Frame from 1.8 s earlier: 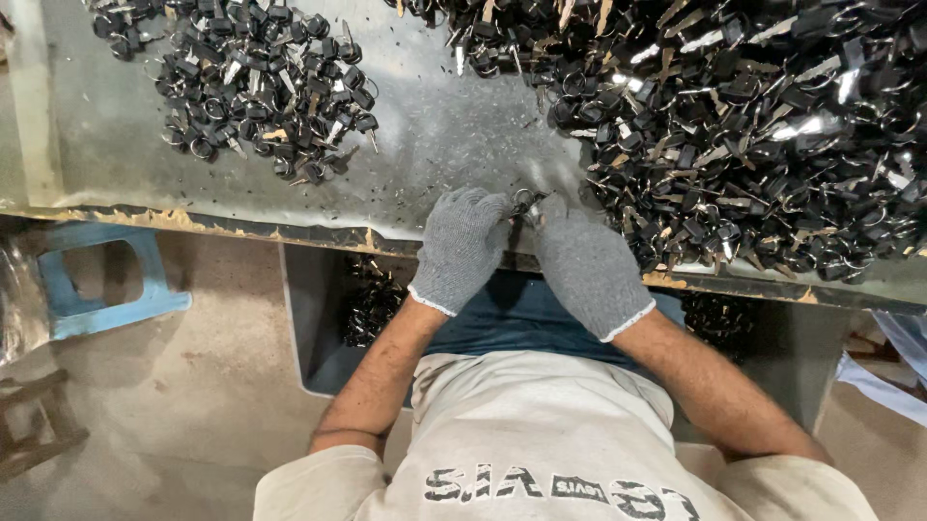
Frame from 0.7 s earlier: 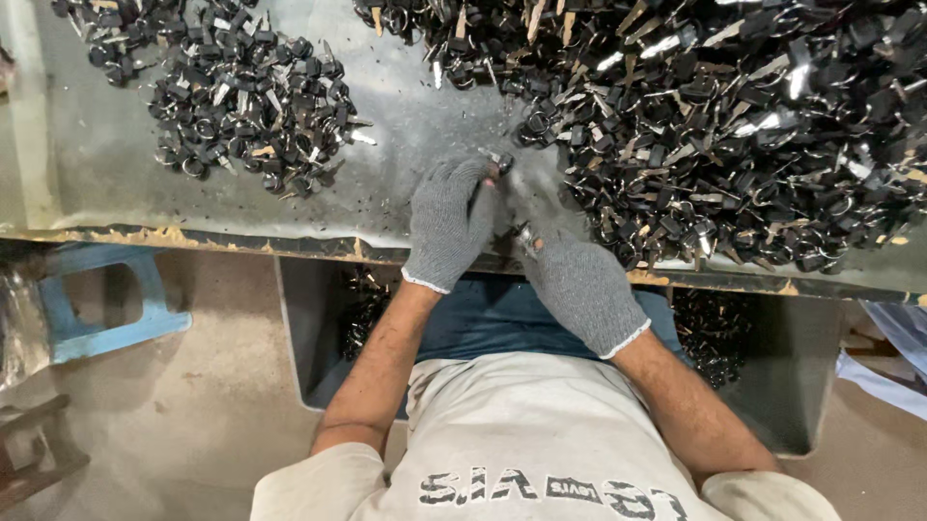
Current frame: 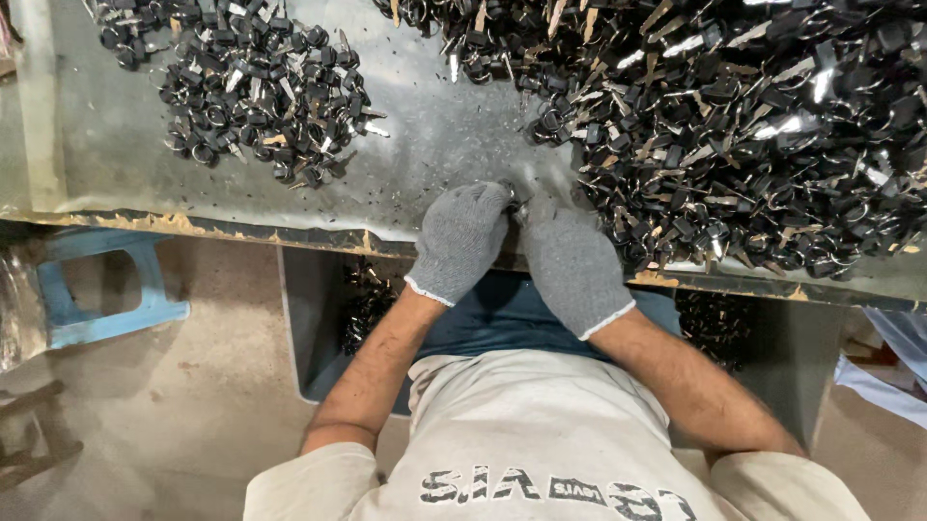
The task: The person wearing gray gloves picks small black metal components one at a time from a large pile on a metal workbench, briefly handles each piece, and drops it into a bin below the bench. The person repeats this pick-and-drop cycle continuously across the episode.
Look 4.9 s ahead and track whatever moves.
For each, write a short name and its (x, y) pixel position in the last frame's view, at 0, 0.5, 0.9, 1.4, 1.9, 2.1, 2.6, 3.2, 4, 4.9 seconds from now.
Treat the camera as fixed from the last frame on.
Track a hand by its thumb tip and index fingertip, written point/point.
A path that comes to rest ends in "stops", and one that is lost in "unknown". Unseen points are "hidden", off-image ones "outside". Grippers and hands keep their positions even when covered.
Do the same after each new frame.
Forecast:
small metal trimming tool: (521, 211) (536, 214) (527, 218) (532, 205) (537, 194) (536, 218) (516, 222) (541, 234) (532, 225) (544, 234)
left hand: (500, 218)/(503, 193) (504, 215)/(506, 192) (500, 222)/(498, 185) (497, 220)/(508, 180) (500, 214)/(500, 182) (504, 220)/(500, 207) (499, 229)/(506, 199) (518, 213)/(519, 167) (476, 127)/(459, 104) (508, 200)/(504, 166)
right hand: (535, 223)/(546, 191) (537, 232)/(546, 194) (542, 228)/(547, 191) (532, 222)/(539, 213) (531, 212)/(544, 197) (540, 236)/(544, 211) (518, 239)/(532, 228) (538, 250)/(559, 194) (534, 237)/(543, 185) (540, 249)/(558, 231)

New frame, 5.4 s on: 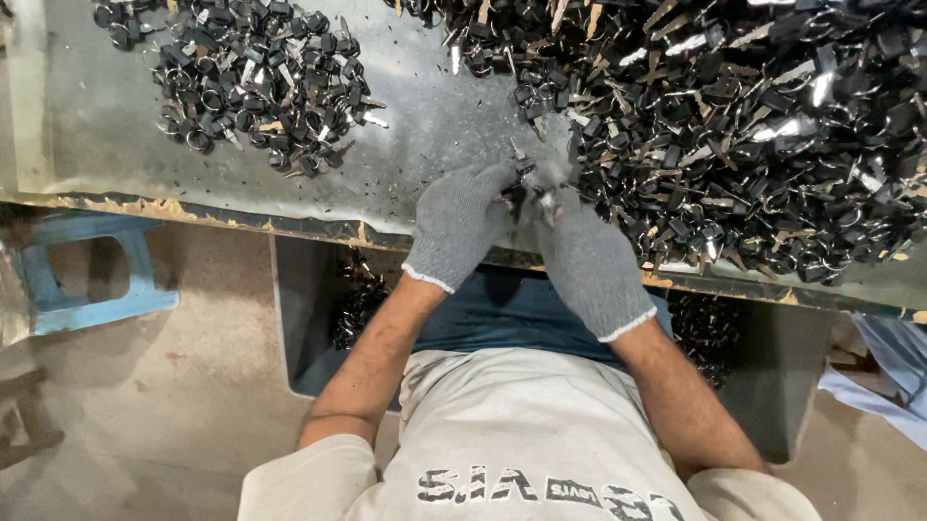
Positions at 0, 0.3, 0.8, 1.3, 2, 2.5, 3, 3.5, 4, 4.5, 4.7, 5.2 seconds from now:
small metal trimming tool: (546, 203) (541, 225) (525, 216) (522, 228) (538, 211) (531, 208) (532, 212) (533, 215) (532, 209) (530, 203) (529, 201) (526, 220)
black-headed keys on a ring: (519, 175) (517, 187) (517, 198) (527, 199) (520, 195) (515, 188) (521, 180) (517, 188) (531, 191) (536, 189) (526, 185) (523, 190)
left hand: (503, 202)/(507, 174) (507, 218)/(506, 194) (502, 219)/(504, 206) (507, 198)/(517, 175) (499, 220)/(501, 198) (500, 216)/(504, 194) (502, 217)/(511, 193) (500, 220)/(506, 200) (503, 219)/(508, 200) (501, 222)/(517, 194) (500, 214)/(506, 189) (499, 218)/(501, 197)
right hand: (542, 229)/(561, 209) (536, 248)/(554, 226) (535, 229)/(548, 213) (531, 251)/(541, 231) (535, 231)/(542, 218) (529, 232)/(545, 216) (543, 231)/(551, 219) (535, 230)/(548, 208) (536, 227)/(552, 216) (538, 239)/(546, 229) (530, 222)/(538, 213) (547, 239)/(553, 201)

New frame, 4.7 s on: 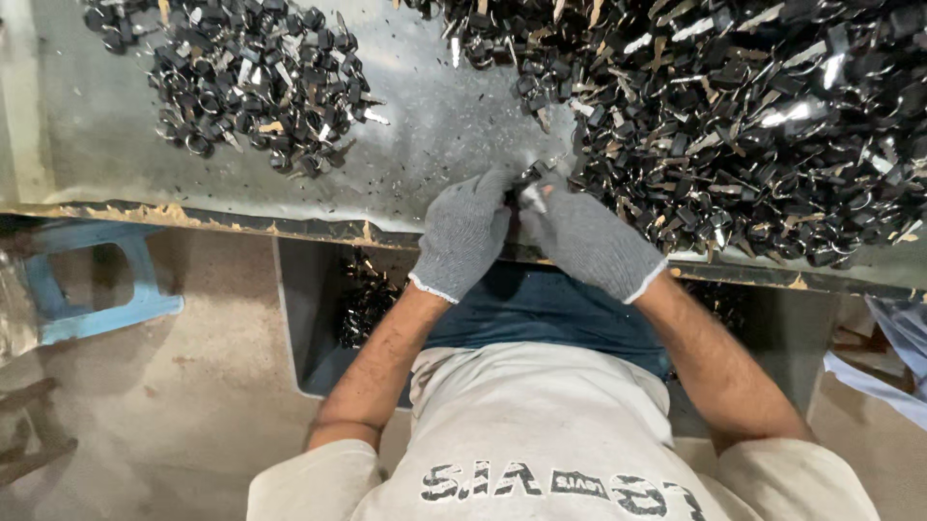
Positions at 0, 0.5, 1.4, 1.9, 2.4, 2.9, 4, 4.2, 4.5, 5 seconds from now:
small metal trimming tool: (532, 194) (528, 214) (533, 197) (529, 196) (538, 206) (539, 210) (531, 210) (551, 242) (544, 201) (524, 192)
black-headed keys on a ring: (535, 94) (535, 94) (535, 94) (535, 94) (534, 94) (518, 179) (518, 200) (509, 200) (524, 195) (517, 183)
left hand: (502, 208)/(507, 182) (501, 213)/(503, 191) (502, 212)/(506, 191) (493, 203)/(499, 186) (541, 102)/(534, 67) (506, 199)/(502, 174) (498, 192)/(522, 175) (492, 186)/(505, 175) (503, 198)/(512, 177) (502, 212)/(504, 182)
right hand: (533, 215)/(540, 206) (550, 231)/(556, 193) (539, 215)/(554, 203) (540, 221)/(551, 199) (536, 226)/(553, 195) (538, 231)/(548, 205) (539, 238)/(549, 193) (549, 267)/(564, 261) (541, 229)/(557, 215) (524, 216)/(544, 194)

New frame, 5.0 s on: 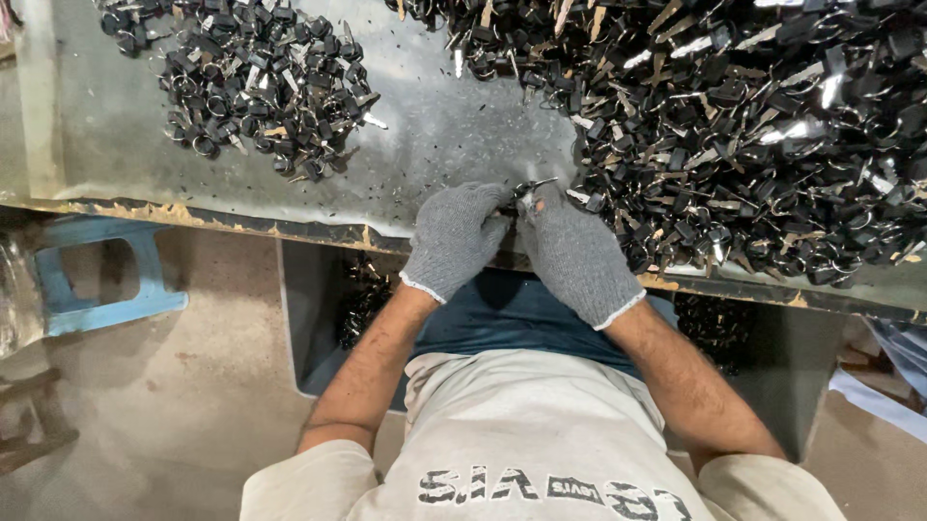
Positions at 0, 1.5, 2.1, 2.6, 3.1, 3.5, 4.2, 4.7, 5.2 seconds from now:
small metal trimming tool: (527, 201) (527, 233) (536, 218) (538, 219) (539, 220) (533, 219) (534, 225) (530, 201) (529, 202)
black-headed keys on a ring: (520, 192) (528, 198) (532, 194) (538, 200) (538, 200) hidden hidden hidden hidden
left hand: (505, 220)/(507, 191) (503, 229)/(512, 204) (509, 223)/(505, 210) (506, 237)/(519, 210) (509, 232)/(519, 205) (524, 118)/(517, 94) (507, 193)/(504, 153) (502, 212)/(498, 190) (504, 211)/(506, 194)
right hand: (526, 226)/(547, 204) (547, 247)/(552, 227) (541, 234)/(554, 217) (540, 244)/(547, 217) (548, 238)/(561, 222) (539, 237)/(555, 201) (537, 251)/(550, 194) (525, 227)/(542, 191) (536, 222)/(546, 203)

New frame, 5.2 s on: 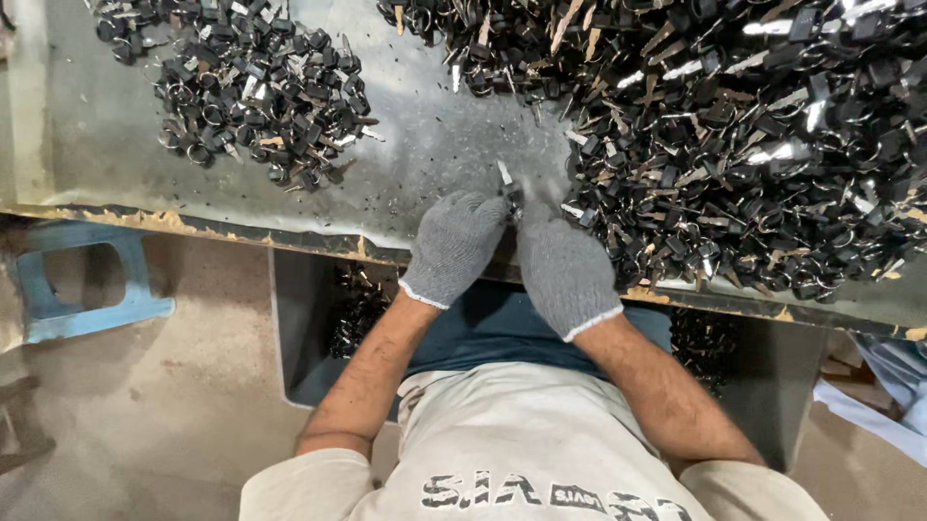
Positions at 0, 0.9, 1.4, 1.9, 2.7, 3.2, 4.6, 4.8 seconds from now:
small metal trimming tool: (525, 214) (523, 215) (532, 230) hidden hidden hidden hidden (526, 242)
black-headed keys on a ring: (511, 195) (512, 207) (506, 203) (511, 197) (515, 193) (518, 210) (524, 233) (524, 221)
left hand: (499, 222)/(502, 206) (497, 216)/(501, 192) (500, 225)/(499, 207) (498, 227)/(504, 209) (494, 233)/(511, 206) (495, 239)/(510, 209) (509, 260)/(502, 255) (506, 256)/(497, 252)
right hand: (531, 233)/(541, 214) (522, 235)/(540, 213) (531, 246)/(548, 209) (532, 240)/(543, 231) (525, 243)/(532, 231) (534, 250)/(538, 237) (535, 260)/(547, 252) (524, 258)/(532, 233)

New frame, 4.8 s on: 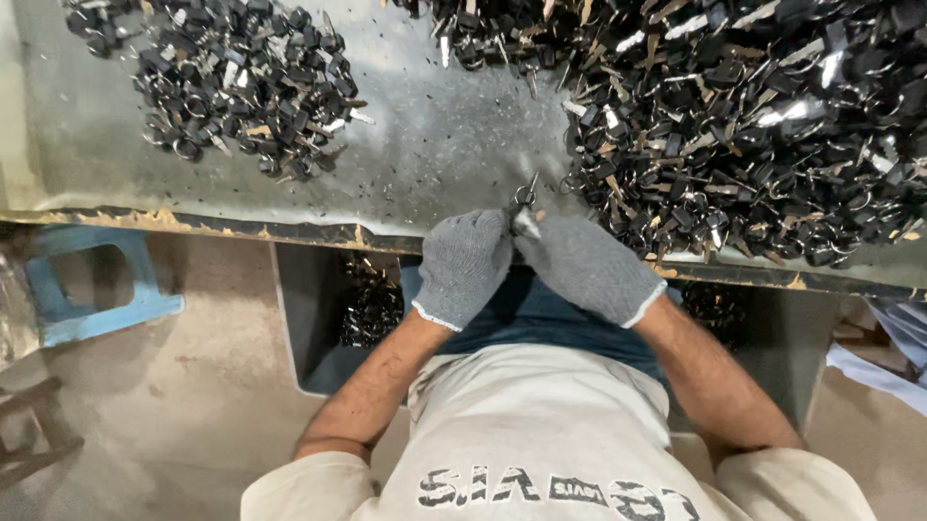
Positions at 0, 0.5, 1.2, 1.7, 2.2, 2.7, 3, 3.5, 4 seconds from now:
small metal trimming tool: (526, 221) (530, 224) (500, 249) (525, 200) (541, 209) (559, 211) (534, 197) hidden hidden
black-headed keys on a ring: (523, 200) (336, 127) hidden hidden hidden hidden hidden hidden hidden
black-headed keys on a ring: hidden hidden (500, 137) (511, 175) (530, 193) (539, 184) (529, 183) (536, 180) (538, 197)
left hand: (505, 236)/(496, 233) (382, 142)/(375, 136) (493, 159)/(498, 118) (493, 199)/(494, 176) (513, 214)/(510, 193) (517, 191)/(516, 157) (513, 201)/(514, 184) (513, 198)/(520, 173) (516, 205)/(518, 188)
right hand: (524, 238)/(531, 211) (531, 241)/(547, 205) (504, 264)/(515, 247) (524, 223)/(526, 192) (539, 227)/(555, 213) (546, 231)/(568, 219) (535, 219)/(553, 202) (546, 212)/(554, 197) (550, 216)/(561, 207)

